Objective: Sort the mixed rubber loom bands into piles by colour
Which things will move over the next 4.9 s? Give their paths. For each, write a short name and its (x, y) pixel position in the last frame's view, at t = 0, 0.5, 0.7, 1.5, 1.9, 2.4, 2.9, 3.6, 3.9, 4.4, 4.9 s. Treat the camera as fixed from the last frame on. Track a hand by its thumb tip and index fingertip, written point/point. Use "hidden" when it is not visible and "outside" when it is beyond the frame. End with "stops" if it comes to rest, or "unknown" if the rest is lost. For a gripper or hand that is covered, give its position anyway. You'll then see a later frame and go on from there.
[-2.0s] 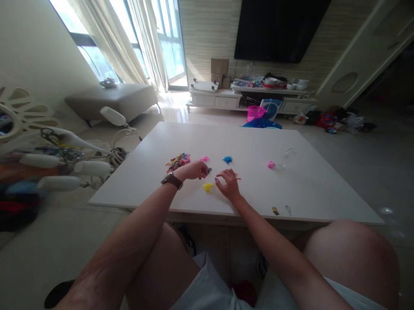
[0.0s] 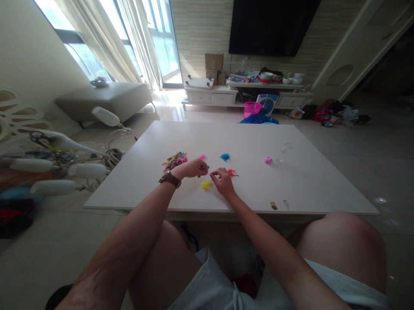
blue loom band: hidden hidden hidden hidden hidden hidden hidden (203, 174) (203, 174) (203, 174) (226, 160)
left hand: (205, 175)/(205, 176) (199, 175)/(200, 176) (201, 176)/(200, 177) (193, 180)/(192, 177) (200, 181)/(198, 178) (201, 180)/(199, 178) (201, 179)/(199, 176) (200, 164)/(197, 164) (203, 157)/(199, 156) (198, 150)/(196, 149) (182, 149)/(182, 147)
right hand: (211, 175)/(211, 178) (212, 175)/(213, 179) (211, 177)/(212, 181) (207, 182)/(208, 184) (206, 187)/(201, 181) (206, 189)/(198, 178) (207, 189)/(199, 181) (207, 186)/(201, 179) (207, 186)/(202, 180) (207, 184)/(203, 178) (228, 164)/(227, 160)

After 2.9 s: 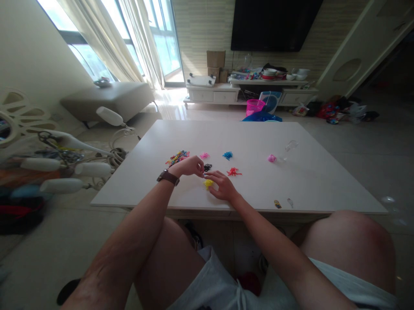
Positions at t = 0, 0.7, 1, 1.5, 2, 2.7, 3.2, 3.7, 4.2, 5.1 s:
blue loom band: hidden (205, 173) (206, 172) (206, 172) (229, 158) hidden hidden hidden hidden hidden
left hand: (204, 177)/(202, 174) (202, 163)/(199, 162) (205, 155)/(202, 155) (201, 148)/(199, 147) (185, 147)/(185, 145) (181, 159)/(181, 158) (185, 166)/(187, 164) stops
right hand: (210, 187)/(202, 180) (210, 184)/(204, 177) (210, 184)/(205, 178) (210, 182)/(206, 176) (231, 162)/(230, 159) (237, 168)/(234, 165) (237, 168)/(234, 167) (237, 168)/(234, 169) stops

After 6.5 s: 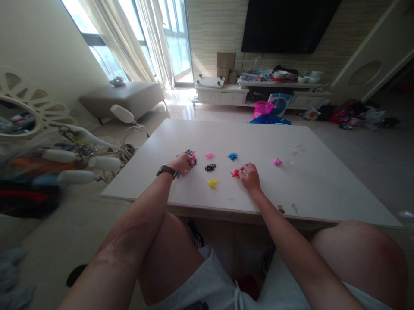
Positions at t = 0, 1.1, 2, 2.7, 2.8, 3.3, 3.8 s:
blue loom band: hidden hidden (224, 173) (233, 159) (232, 158) hidden hidden
left hand: (189, 169)/(193, 168) (203, 172)/(204, 167) (223, 175)/(224, 168) (214, 168)/(214, 166) (214, 167)/(213, 165) (216, 170)/(214, 166) (212, 166)/(211, 165)
right hand: (241, 170)/(240, 173) (238, 173)/(236, 174) (229, 185)/(223, 175) (234, 159)/(233, 158) (234, 158)/(233, 157) (220, 168)/(217, 166) (221, 166)/(218, 167)

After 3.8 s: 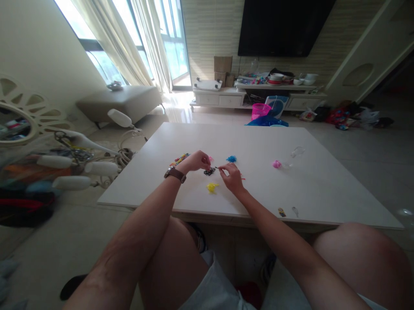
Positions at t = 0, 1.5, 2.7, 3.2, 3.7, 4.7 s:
left hand: (211, 170)/(210, 168) (208, 182)/(212, 182) (212, 193)/(217, 191) (193, 164)/(193, 162) (190, 170)/(190, 168) (194, 168)/(191, 167)
right hand: (221, 169)/(218, 170) (224, 175)/(221, 175) stops

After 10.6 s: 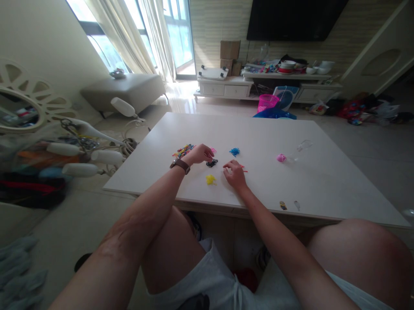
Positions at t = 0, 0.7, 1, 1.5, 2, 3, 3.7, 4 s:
yellow loom band: hidden (215, 168) (213, 177) hidden hidden hidden hidden hidden
left hand: (212, 162)/(213, 158) (217, 169)/(217, 165) (215, 180)/(215, 175) (211, 167)/(209, 164) (209, 151)/(205, 151) (192, 152)/(193, 149) (191, 164)/(192, 160) (191, 163)/(192, 160)

